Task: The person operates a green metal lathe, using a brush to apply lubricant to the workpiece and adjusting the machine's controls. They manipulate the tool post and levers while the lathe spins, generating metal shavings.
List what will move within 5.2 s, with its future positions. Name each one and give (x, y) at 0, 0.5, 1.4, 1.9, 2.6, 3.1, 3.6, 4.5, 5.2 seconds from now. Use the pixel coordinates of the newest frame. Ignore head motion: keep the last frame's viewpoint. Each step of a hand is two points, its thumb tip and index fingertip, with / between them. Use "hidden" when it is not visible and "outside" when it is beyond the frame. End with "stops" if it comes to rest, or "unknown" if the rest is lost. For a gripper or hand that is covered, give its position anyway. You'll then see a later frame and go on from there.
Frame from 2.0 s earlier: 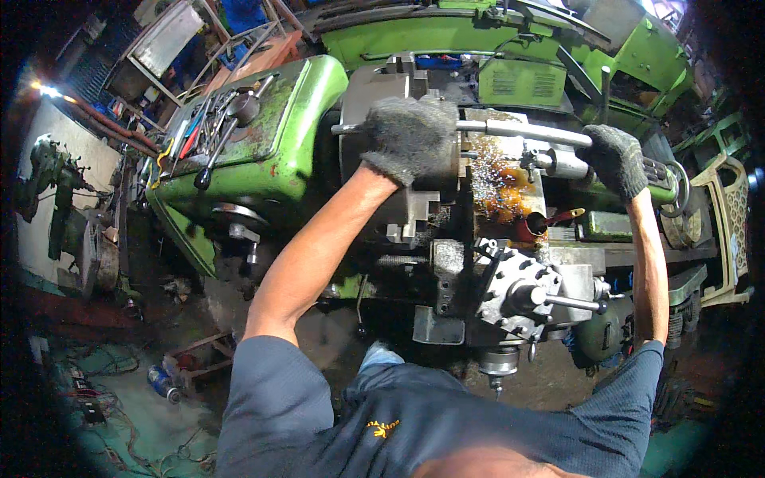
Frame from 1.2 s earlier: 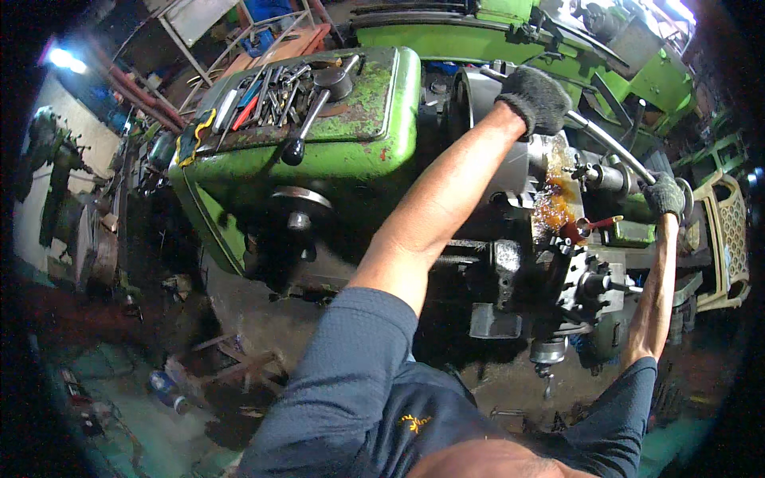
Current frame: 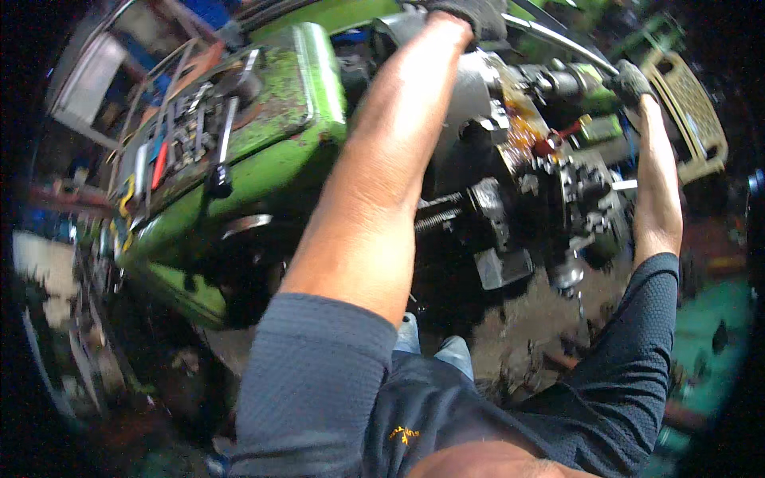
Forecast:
steel T-handle chuck key: (472, 14) (463, 13) (446, 11) (505, 172) (310, 331) (307, 294) stops
long steel extension pipe: (576, 49) (600, 97) (613, 195) (603, 210) (597, 211) (607, 226) (602, 216) (594, 199) (594, 199)
gear lever with black knob: (219, 180) (219, 180) (219, 180) (219, 180) (219, 180) (219, 180) (260, 125) (299, 125) (299, 125)
thin spindle control lever: (406, 286) (406, 286) (406, 286) (406, 286) (406, 286) (406, 286) (406, 286) (389, 279) (398, 272)
left hand: (487, 22)/(479, 14) (479, 14)/(470, 10) (453, 18)/(442, 12) (507, 165)/(499, 164) (325, 329)/(316, 329) (286, 278)/(274, 277) (275, 122)/(280, 115) (418, 308)/(410, 304) (416, 290)/(407, 291)
right hand: (604, 80)/(614, 78) (622, 137)/(629, 139) (606, 234)/(609, 247) (595, 229)/(594, 242) (597, 210)/(595, 213) (614, 229)/(617, 225) (588, 303)/(579, 308) (569, 343)/(571, 341) (571, 314)/(571, 317)

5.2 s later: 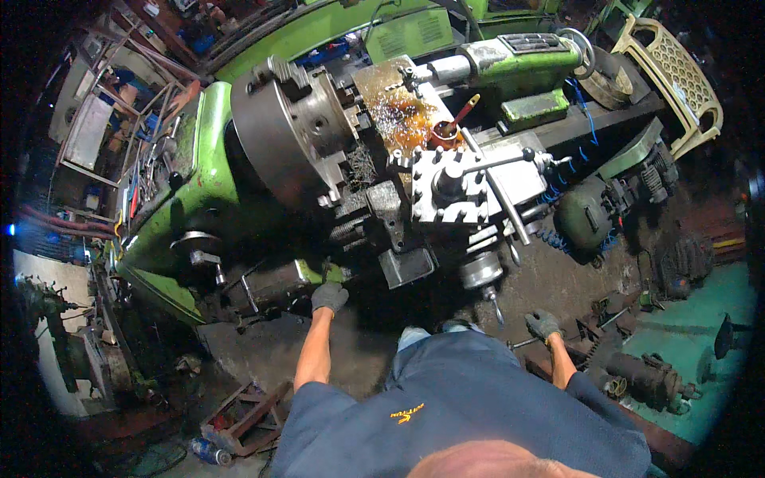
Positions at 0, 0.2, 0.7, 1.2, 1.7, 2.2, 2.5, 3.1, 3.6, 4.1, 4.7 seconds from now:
red-handled oil brush: (463, 114) (463, 114) (463, 114) (458, 117) (455, 118) (458, 117) (458, 119) (456, 120) (457, 118) (458, 117) (446, 102)
left hand: (344, 292)/(339, 292) (360, 321)/(354, 323) (377, 354)/(372, 353) (454, 172)/(443, 160) (449, 170)/(441, 161) (455, 170)/(446, 158) stops
right hand: (525, 317)/(528, 320) (519, 336)/(523, 339) (581, 216)/(583, 213) (458, 112)/(458, 109) (446, 125)/(441, 120) (453, 122)/(449, 115) (455, 124)/(450, 118) (455, 127)/(450, 118) (455, 121)/(452, 113) (457, 117)/(453, 109) (457, 86)/(454, 91)

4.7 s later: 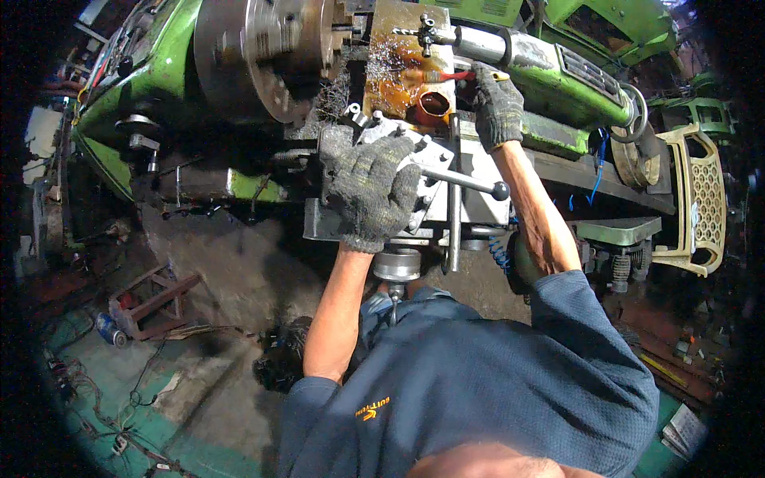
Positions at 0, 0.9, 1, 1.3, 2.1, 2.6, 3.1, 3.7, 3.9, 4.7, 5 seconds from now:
red-handled oil brush: (452, 76) (414, 37) (406, 33) (399, 31) (390, 26) (456, 86) (467, 92) stops
green lathe tailstock: (567, 82) (567, 82) (567, 82) (567, 82) (567, 82) (567, 82) (567, 82) (534, 105) (551, 103) (549, 95) (534, 90)
left hand: (412, 167)/(408, 145) (417, 174)/(411, 149) (415, 174)/(409, 150) (416, 175)/(410, 149) (416, 173)/(410, 148) (411, 171)/(407, 145) (401, 176)/(392, 149) (391, 178)/(381, 162) (402, 174)/(393, 158) (418, 188)/(411, 170) (408, 191)/(404, 167)
right hand: (477, 67)/(471, 70) (427, 39)/(428, 32) (420, 34)/(423, 26) (415, 33)/(415, 26) (403, 26)/(404, 20) (463, 75)/(465, 70) (557, 124)/(559, 115) (584, 132)/(584, 135) (584, 133)/(584, 137) (584, 138)/(583, 141) (577, 140)/(576, 142)

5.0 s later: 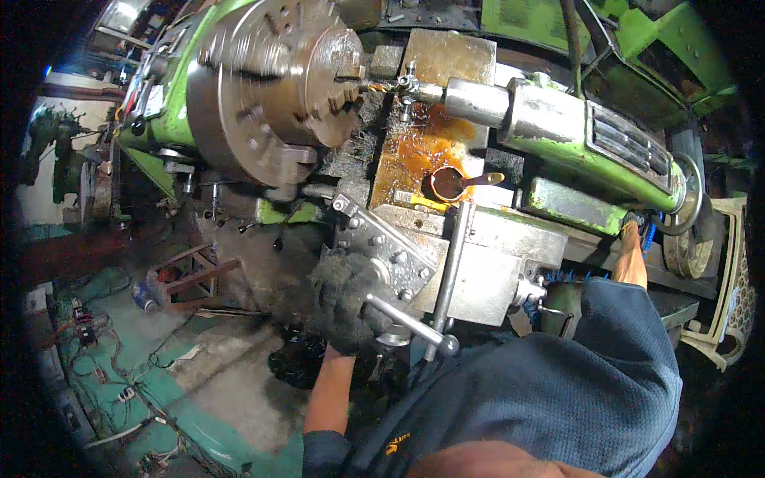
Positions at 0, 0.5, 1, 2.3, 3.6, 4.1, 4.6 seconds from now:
gear lever with black knob: (141, 124) (141, 124) (141, 124) (141, 124) (141, 124) (141, 124) (157, 109)
left hand: (376, 288)/(371, 270) (376, 276)/(374, 254) (336, 311)/(323, 294) (281, 241)/(294, 237) (240, 211)/(243, 204) (182, 131)/(185, 120) (202, 90)/(198, 75)
right hand: (629, 206)/(628, 208) (610, 225)/(614, 219) (410, 283)/(443, 278) (438, 267)/(477, 290) (426, 260)/(450, 290) (427, 257)/(450, 280) (422, 262)/(443, 275)

